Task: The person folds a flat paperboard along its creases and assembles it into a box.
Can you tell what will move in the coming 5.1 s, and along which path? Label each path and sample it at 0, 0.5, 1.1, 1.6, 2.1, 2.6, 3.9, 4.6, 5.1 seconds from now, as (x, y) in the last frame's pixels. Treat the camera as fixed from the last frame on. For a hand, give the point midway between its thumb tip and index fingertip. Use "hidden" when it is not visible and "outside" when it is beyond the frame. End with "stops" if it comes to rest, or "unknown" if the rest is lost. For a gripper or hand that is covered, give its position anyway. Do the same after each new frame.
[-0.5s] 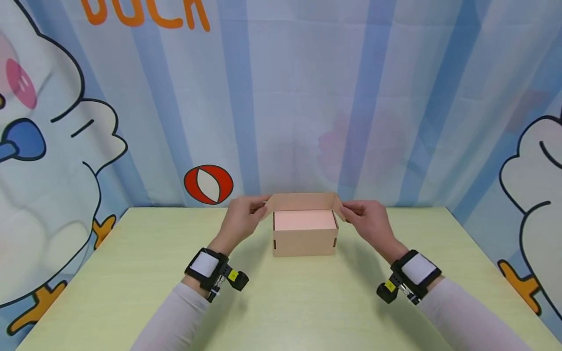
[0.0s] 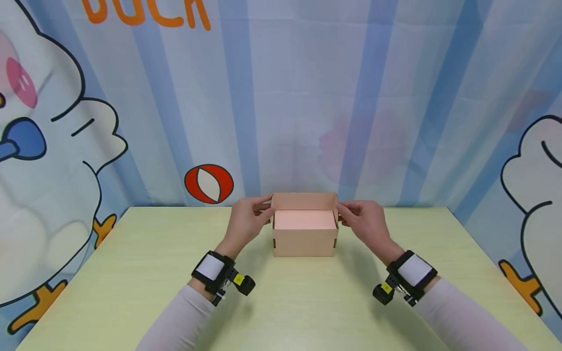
left hand: (275, 199) (276, 200) (277, 201) (276, 203) (276, 203) (276, 207) (277, 214) stops
right hand: (332, 205) (330, 204) (330, 200) (331, 201) (331, 201) (332, 205) (329, 211) (327, 216) (327, 218)

